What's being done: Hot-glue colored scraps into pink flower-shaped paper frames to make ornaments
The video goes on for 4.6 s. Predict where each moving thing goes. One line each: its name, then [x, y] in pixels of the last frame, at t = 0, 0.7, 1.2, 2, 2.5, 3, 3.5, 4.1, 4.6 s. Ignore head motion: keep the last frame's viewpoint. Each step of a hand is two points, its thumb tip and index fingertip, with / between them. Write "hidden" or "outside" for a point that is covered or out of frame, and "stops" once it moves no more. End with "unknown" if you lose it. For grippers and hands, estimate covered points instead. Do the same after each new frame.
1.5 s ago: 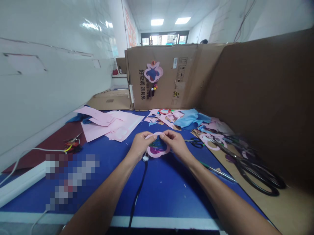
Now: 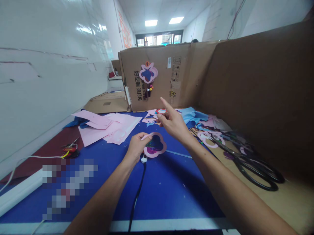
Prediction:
right hand: [157, 115]/[158, 99] [154, 135]/[155, 126] [157, 136]/[156, 129] [157, 136]/[156, 129] [157, 136]/[156, 127] [159, 133]/[159, 128] [155, 137]/[159, 139] stops

